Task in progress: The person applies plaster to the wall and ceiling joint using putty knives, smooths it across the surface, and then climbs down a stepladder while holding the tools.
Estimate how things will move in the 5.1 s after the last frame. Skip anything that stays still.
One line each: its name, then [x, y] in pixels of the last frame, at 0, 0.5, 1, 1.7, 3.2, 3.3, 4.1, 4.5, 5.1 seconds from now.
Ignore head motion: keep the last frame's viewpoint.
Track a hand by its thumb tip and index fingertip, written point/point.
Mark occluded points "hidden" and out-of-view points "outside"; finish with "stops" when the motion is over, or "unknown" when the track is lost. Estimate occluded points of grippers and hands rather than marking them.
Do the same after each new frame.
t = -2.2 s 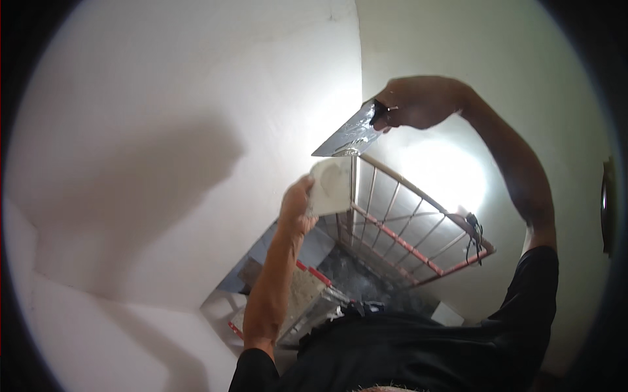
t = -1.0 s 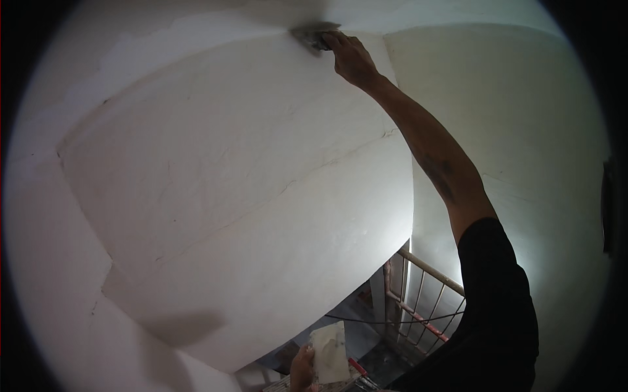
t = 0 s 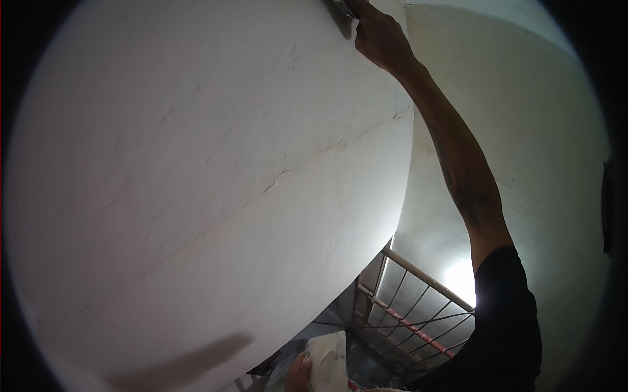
steel putty knife with black grip: [344, 7] [344, 60] [353, 122] outside [377, 72] [378, 51] [351, 25] [357, 115] [370, 221]
pale plaster-coated scraper: [327, 362] [326, 364] [324, 367] [327, 369] [314, 370] [313, 370] [317, 374] [324, 368] [314, 347]
left hand: [301, 355]/[310, 346] [301, 354]/[310, 346] [300, 359]/[309, 350] [309, 369]/[318, 356] [293, 369]/[301, 357] [292, 370]/[300, 358] [297, 371]/[306, 359] [305, 364]/[315, 353] [295, 346]/[304, 336]
right hand: [366, 19]/outside [364, 86]/[353, 48] [371, 144]/[363, 110] [373, 4]/outside [393, 104]/[388, 69] [394, 83]/[391, 47] [383, 45]/[364, 17] [374, 138]/[366, 106] [389, 235]/[380, 215]

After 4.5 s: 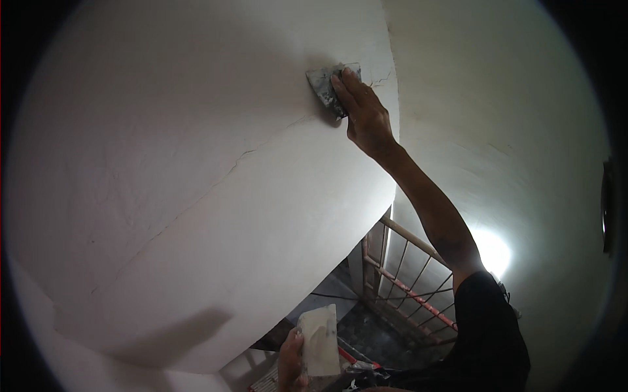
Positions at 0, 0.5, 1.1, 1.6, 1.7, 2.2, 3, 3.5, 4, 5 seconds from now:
steel putty knife with black grip: [331, 88] [355, 192] [388, 277] [388, 304] [391, 307] [386, 315] [376, 309] [377, 302] [370, 304] [378, 246]
pale plaster-coated scraper: [319, 340] [311, 319] [302, 310] [301, 298] [302, 296] [307, 297] [359, 304] [356, 298] [352, 307] [321, 317]
left hand: [300, 336]/[311, 326] [291, 318]/[300, 309] [280, 308]/[287, 294] [273, 301]/[281, 285] [273, 299]/[281, 283] [281, 311]/[270, 285] [335, 325]/[335, 316] [339, 321]/[343, 308] [354, 337]/[346, 316] [304, 319]/[302, 308]
right hand: [353, 108]/[336, 78] [377, 206]/[364, 186] [396, 298]/[395, 289] [391, 322]/[392, 317] [393, 323]/[394, 317] [393, 329]/[386, 323] [389, 310]/[382, 305] [394, 298]/[385, 295] [386, 301]/[379, 296] [401, 251]/[383, 235]

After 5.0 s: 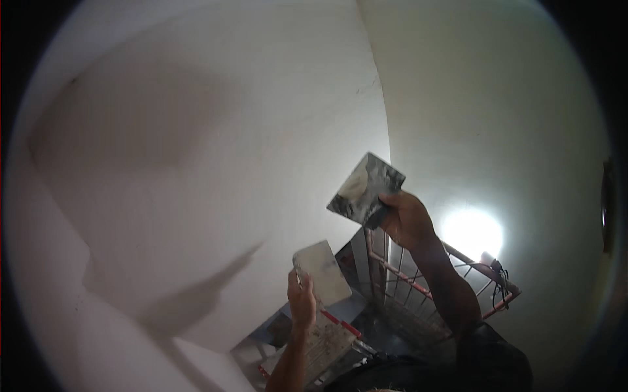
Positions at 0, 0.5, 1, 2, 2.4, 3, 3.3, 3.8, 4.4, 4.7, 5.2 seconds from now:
steel putty knife with black grip: [366, 190] [338, 213] [381, 210] [355, 159] outside outside outside outside [300, 12] [298, 28] [317, 99]
pale plaster-coated scraper: [323, 273] [333, 246] [318, 239] [322, 242] [335, 258] [336, 275] [334, 276] [337, 278] [343, 283] [341, 285] [336, 287]
left hand: [308, 274]/[306, 267] [312, 241]/[322, 239] [300, 237]/[309, 232] [305, 241]/[315, 233] [316, 256]/[325, 247] [320, 273]/[325, 267] [319, 274]/[324, 269] [322, 277]/[328, 270] [324, 283]/[329, 278] [324, 285]/[330, 279] [319, 286]/[324, 279]
right hand: [384, 192]/[370, 183] [366, 238]/[352, 216] [407, 219]/[381, 212] [384, 148]/[362, 149] outside [313, 1]/outside [310, 6]/outside [314, 6]/outside [311, 16]/outside [318, 40]/[296, 21] [335, 117]/[316, 91]

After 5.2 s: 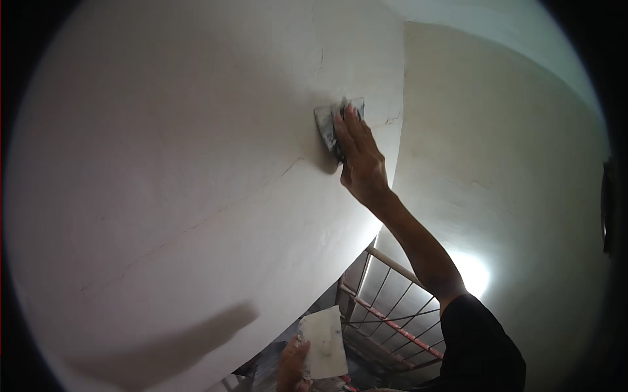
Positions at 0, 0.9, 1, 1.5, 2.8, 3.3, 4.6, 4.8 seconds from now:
steel putty knife with black grip: [337, 125] [319, 42] [316, 30] [325, 161] [390, 136] outside [345, 143] [335, 2]
pale plaster-coated scraper: [323, 343] [317, 344] [316, 344] [307, 330] [307, 319] [310, 335] [306, 342] [311, 342]
left hand: [304, 342]/[309, 333] [303, 344]/[307, 333] [303, 344]/[307, 333] [291, 331]/[296, 318] [289, 318]/[296, 301] [293, 334]/[297, 322] [288, 342]/[291, 329] [295, 341]/[299, 328]
right hand: [352, 152]/[341, 115] [340, 23]/outside [340, 49]/[318, 20] [338, 182]/[328, 153] [421, 145]/[398, 132] [370, 10]/outside [359, 160]/[351, 129] [364, 28]/[352, 0]

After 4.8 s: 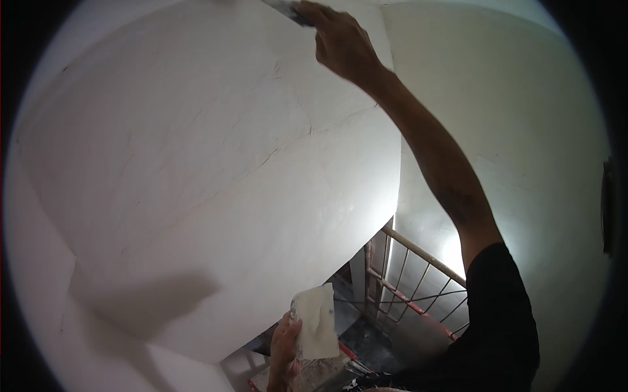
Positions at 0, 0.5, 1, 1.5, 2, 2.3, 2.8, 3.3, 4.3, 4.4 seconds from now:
steel putty knife with black grip: [287, 9] [294, 59] [321, 181] [365, 280] [371, 299] [377, 299] [378, 306] [379, 308] [384, 284] [380, 285]
pale plaster-coated scraper: [316, 322] [317, 324] [311, 319] [308, 316] [308, 320] [308, 317] [310, 317] [317, 311] [328, 273] [329, 275]
left hand: [300, 321]/[306, 309] [299, 322]/[306, 311] [296, 319]/[303, 308] [294, 315]/[300, 305] [292, 318]/[299, 307] [293, 316]/[298, 305] [295, 315]/[300, 303] [300, 308]/[306, 297] [305, 259]/[314, 245] [308, 261]/[316, 247]
right hand: [324, 25]/[302, 3] [315, 77]/[296, 55] [339, 198]/[325, 178] [378, 297]/[371, 279] [385, 319]/[378, 299] [389, 321]/[384, 301] [389, 327]/[383, 307] [392, 330]/[385, 309] [408, 292]/[388, 281] [403, 296]/[383, 286]

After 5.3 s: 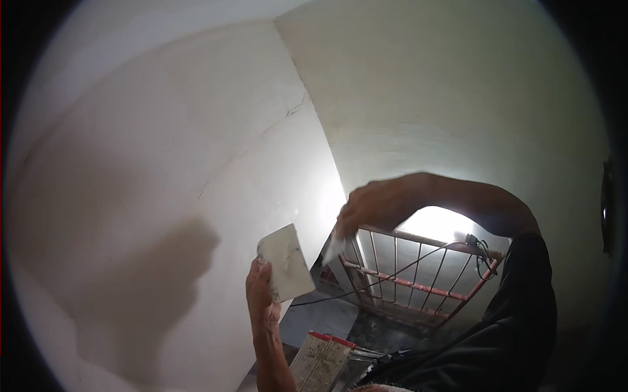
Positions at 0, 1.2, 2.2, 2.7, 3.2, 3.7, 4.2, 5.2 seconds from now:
steel putty knife with black grip: [334, 245] [261, 44] [291, 117] [302, 119] [291, 40] [288, 43] [273, 27] [258, 42]
pale plaster-coated scraper: [286, 264] [309, 326] [313, 320] [313, 315] [307, 327] [303, 340] [303, 343] [305, 337]
left hand: [269, 265]/[274, 253] [291, 328]/[292, 319] [295, 318]/[296, 309] [300, 318]/[301, 309] [293, 332]/[291, 321] [286, 344]/[283, 334] [283, 345]/[282, 336] [288, 339]/[286, 334]
right hand: [358, 225]/[341, 231] [286, 49]/[265, 41] [306, 127]/[290, 111] [322, 130]/[305, 115] [299, 49]/[296, 43] [290, 51]/[290, 48] [284, 37]/[280, 27] [274, 51]/[256, 36]

